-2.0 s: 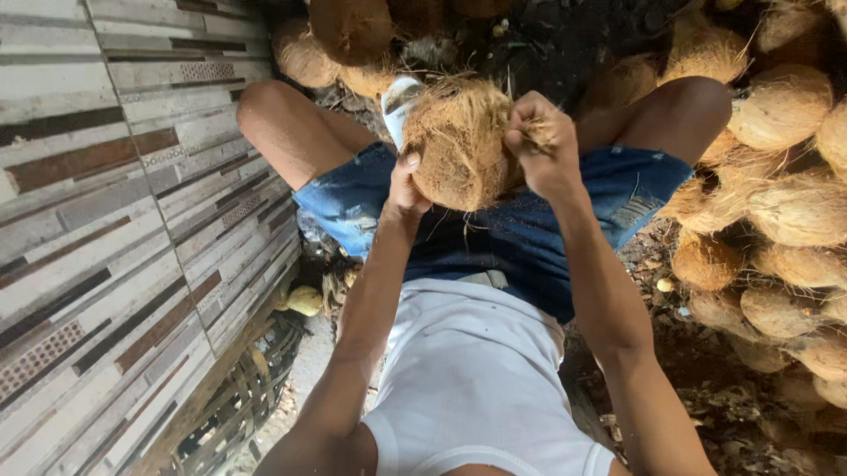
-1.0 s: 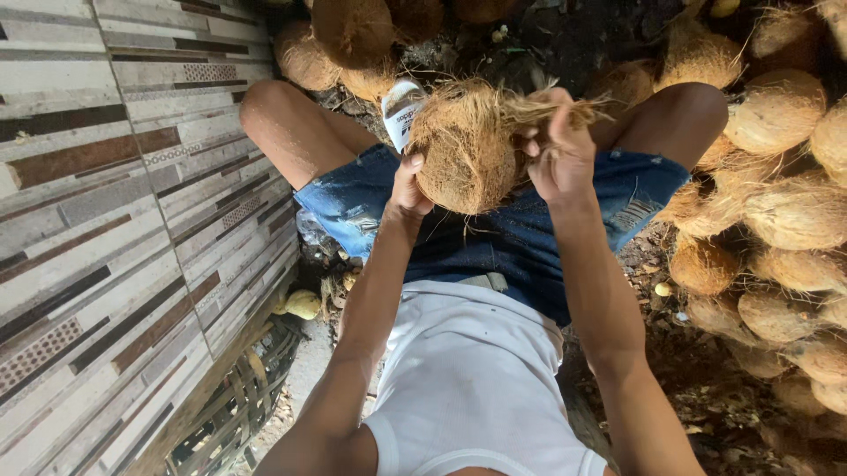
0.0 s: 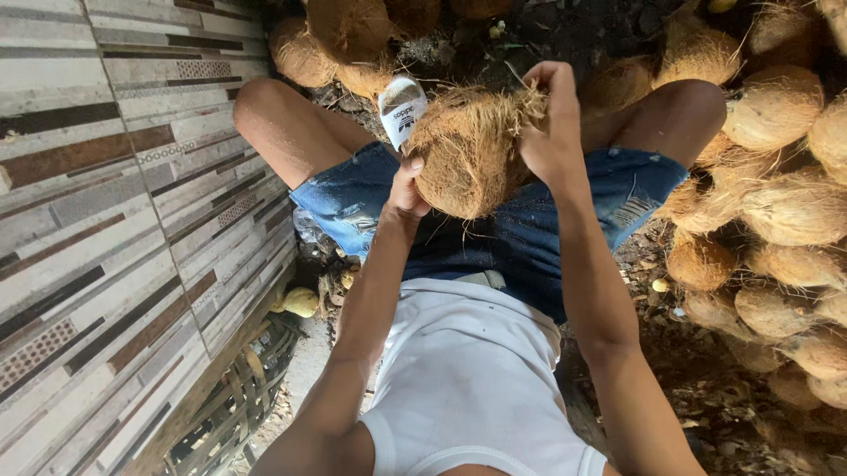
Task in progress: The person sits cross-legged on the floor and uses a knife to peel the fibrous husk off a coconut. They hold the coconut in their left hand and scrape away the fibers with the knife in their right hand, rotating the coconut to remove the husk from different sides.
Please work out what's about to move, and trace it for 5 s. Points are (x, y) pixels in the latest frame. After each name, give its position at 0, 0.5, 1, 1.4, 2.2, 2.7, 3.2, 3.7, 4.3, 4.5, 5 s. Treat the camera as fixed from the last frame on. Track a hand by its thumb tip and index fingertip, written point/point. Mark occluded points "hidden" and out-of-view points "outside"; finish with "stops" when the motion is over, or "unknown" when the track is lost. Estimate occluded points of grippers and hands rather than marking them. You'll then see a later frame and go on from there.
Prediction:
brown fibrous coconut: (462, 152) (458, 149) (455, 147) (457, 149) (449, 132) (432, 130) (455, 136) (451, 136) (461, 127) (458, 125) (447, 107)
clump of husk fibers: (529, 108) (533, 98) (525, 123) (564, 77) (563, 96) (695, 60) (529, 119) (540, 122) (557, 113) (548, 120) (533, 108)
left hand: (423, 169)/(436, 130) (416, 163)/(433, 126) (415, 162)/(432, 128) (419, 165)/(432, 128) (403, 155)/(433, 123) (389, 156)/(411, 119) (423, 161)/(436, 124) (421, 159)/(438, 128) (433, 141)/(425, 108) (432, 139)/(411, 103) (419, 130)/(422, 108)
right hand: (540, 140)/(528, 88) (521, 104)/(493, 113) (509, 136)/(507, 127) (556, 82)/(547, 73) (548, 109)/(560, 104) (702, 81)/(739, 80) (500, 118)/(511, 91) (515, 111)/(511, 120) (532, 99)/(534, 101) (529, 106)/(513, 112) (534, 119)/(522, 114)

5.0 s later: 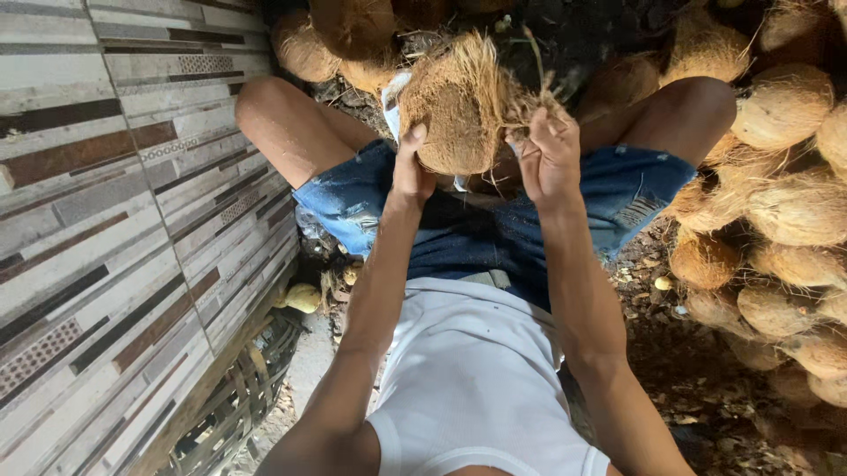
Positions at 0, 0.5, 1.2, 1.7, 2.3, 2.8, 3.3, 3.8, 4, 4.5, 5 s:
brown fibrous coconut: (454, 108) (470, 110) (472, 101) (450, 100) (463, 86) (454, 91) (454, 84) (434, 77) (426, 78) (453, 108) (457, 110)
clump of husk fibers: (541, 111) (551, 144) (556, 147) (533, 161) (566, 150) (531, 130) (512, 142) (510, 189) (578, 159) (541, 79) (555, 88)
left hand: (426, 131)/(428, 108) (442, 127)/(418, 111) (443, 123)/(422, 107) (428, 119)/(407, 93) (435, 98)/(413, 84) (430, 113)/(407, 96) (436, 109)/(409, 88) (399, 101)/(417, 71) (394, 109)/(403, 75) (420, 134)/(436, 112) (428, 136)/(428, 116)
right hand: (542, 122)/(530, 117) (557, 154)/(542, 137) (589, 150)/(560, 152) (549, 153)/(566, 204) (602, 143)/(572, 133) (521, 147)/(546, 110) (484, 138)/(512, 126) (502, 172)/(480, 162) (561, 140)/(556, 152) (533, 82)/(542, 92) (547, 85)/(541, 87)

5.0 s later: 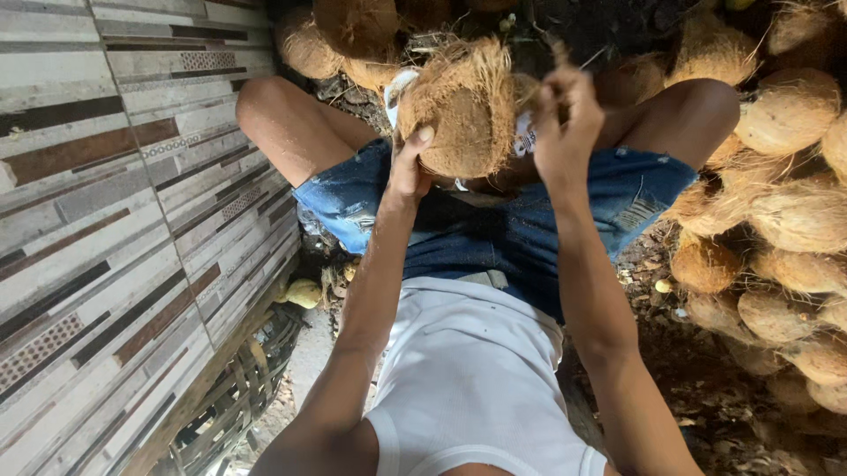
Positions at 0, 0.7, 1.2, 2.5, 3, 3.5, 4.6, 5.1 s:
brown fibrous coconut: (458, 111) (466, 122) (459, 118) (444, 135) (445, 132) (445, 163) (455, 141) (464, 157)
clump of husk fibers: (556, 93) (531, 107) (534, 120) (504, 27) outside outside hidden hidden
left hand: (427, 138)/(429, 116) (441, 146)/(425, 114) (429, 142)/(433, 116) (413, 159)/(425, 126) (415, 150)/(422, 111) (415, 175)/(413, 146) (418, 151)/(443, 131) (424, 158)/(449, 140)
right hand: (547, 90)/(542, 91) (510, 96)/(526, 118) (540, 103)/(536, 109) (501, 33)/(507, 26) unknown

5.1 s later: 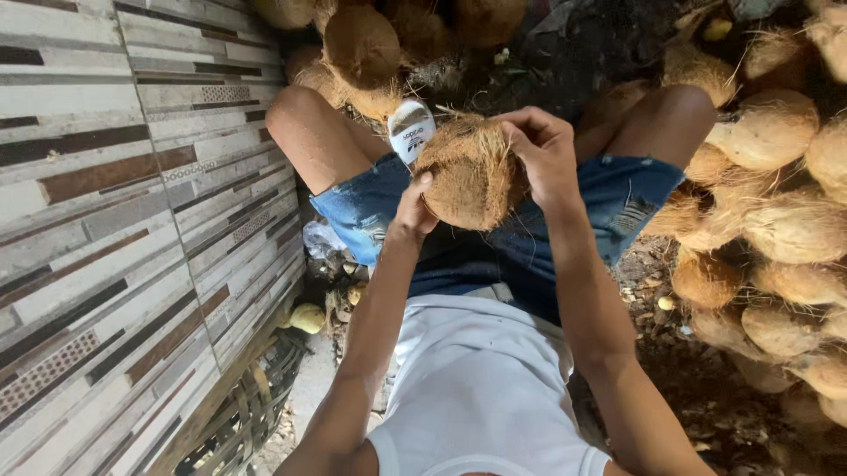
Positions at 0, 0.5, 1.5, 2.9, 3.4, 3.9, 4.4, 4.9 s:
brown fibrous coconut: (468, 172) (463, 161) (464, 153) (477, 144) (468, 139) (469, 138) (468, 143) (480, 146)
strip of husk fibers: hidden hidden hidden (539, 128) (535, 124) (539, 129) (532, 127) (556, 143)
left hand: (431, 173)/(454, 157) (422, 170)/(444, 153) (448, 165)/(426, 132) (450, 162)/(426, 112) (457, 158)/(421, 105) (449, 157)/(420, 104) (448, 156)/(412, 116) (459, 170)/(432, 113)
right hand: (505, 128)/(497, 127) (565, 109)/(550, 123) (511, 129)/(521, 163) (543, 141)/(538, 161) (502, 134)/(527, 175) (521, 141)/(535, 175) (512, 132)/(526, 171) (535, 153)/(551, 175)

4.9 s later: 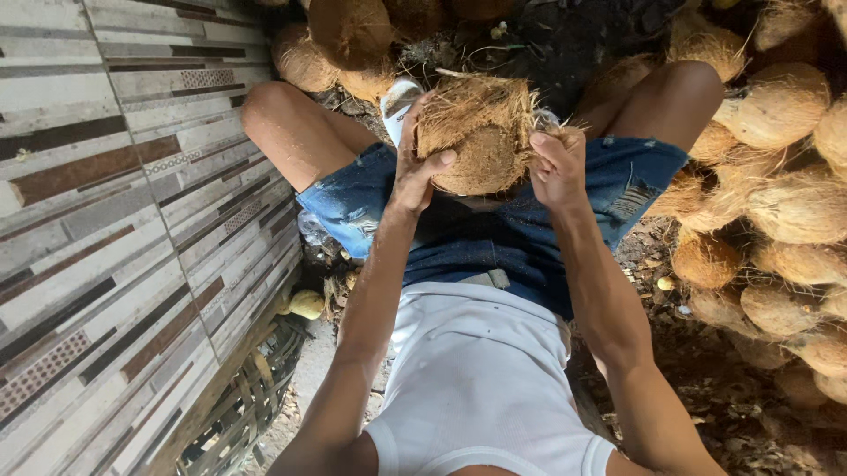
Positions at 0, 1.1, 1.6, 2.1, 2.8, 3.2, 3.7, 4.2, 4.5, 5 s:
brown fibrous coconut: (474, 134) (468, 134) (461, 133) (458, 126) (456, 118) (457, 110) (454, 116) (457, 106) (450, 101) (446, 112)
strip of husk fibers: (553, 130) (543, 113) (543, 111) (559, 109) (578, 131) (572, 121) (564, 116) (571, 114) (585, 116) (570, 146)
left hand: (452, 160)/(423, 98) (460, 173)/(410, 108) (443, 167)/(405, 120) (440, 171)/(401, 109) (432, 158)/(416, 120) (426, 143)/(424, 112) (432, 150)/(413, 115) (426, 140)/(429, 113) (417, 135)/(418, 104) (420, 145)/(410, 116)
right hand: (531, 140)/(548, 163) (539, 120)/(541, 161) (520, 125)/(526, 167) (534, 127)/(541, 162) (531, 147)/(541, 174) (555, 133)/(556, 148) (498, 128)/(527, 177) (537, 136)/(537, 158) (542, 119)/(540, 161) (492, 163)/(512, 188)

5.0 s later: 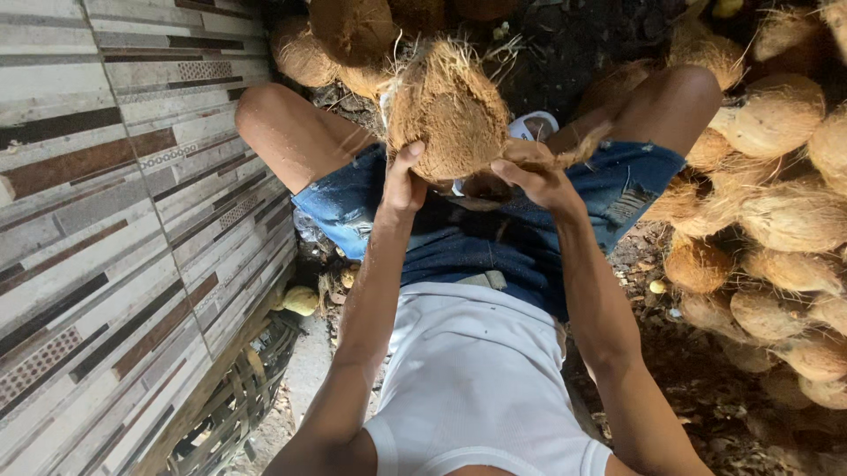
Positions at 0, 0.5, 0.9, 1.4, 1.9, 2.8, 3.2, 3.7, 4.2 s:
brown fibrous coconut: (447, 112) (442, 121) (451, 124) (465, 137) (469, 142) (470, 149) stops
strip of husk fibers: (572, 151) (500, 151) hidden hidden hidden hidden hidden hidden hidden
tuft of husk fibers: hidden hidden hidden (508, 87) (512, 96) (550, 60) (550, 128) (523, 110) (553, 120)
left hand: (420, 144)/(411, 114) (421, 157)/(395, 115) (433, 161)/(406, 120) (444, 179)/(411, 120) (456, 180)/(422, 119) (445, 184)/(421, 131) (445, 186)/(422, 127) (443, 185)/(422, 126) (443, 179)/(422, 124)
right hand: (493, 166)/(513, 191) (524, 174)/(533, 173) (520, 160)/(517, 124) (502, 118)/(519, 116) (527, 124)/(524, 119) (558, 101)/(550, 80) (526, 116)/(516, 124) (520, 119)/(529, 145) (553, 123)/(536, 132)

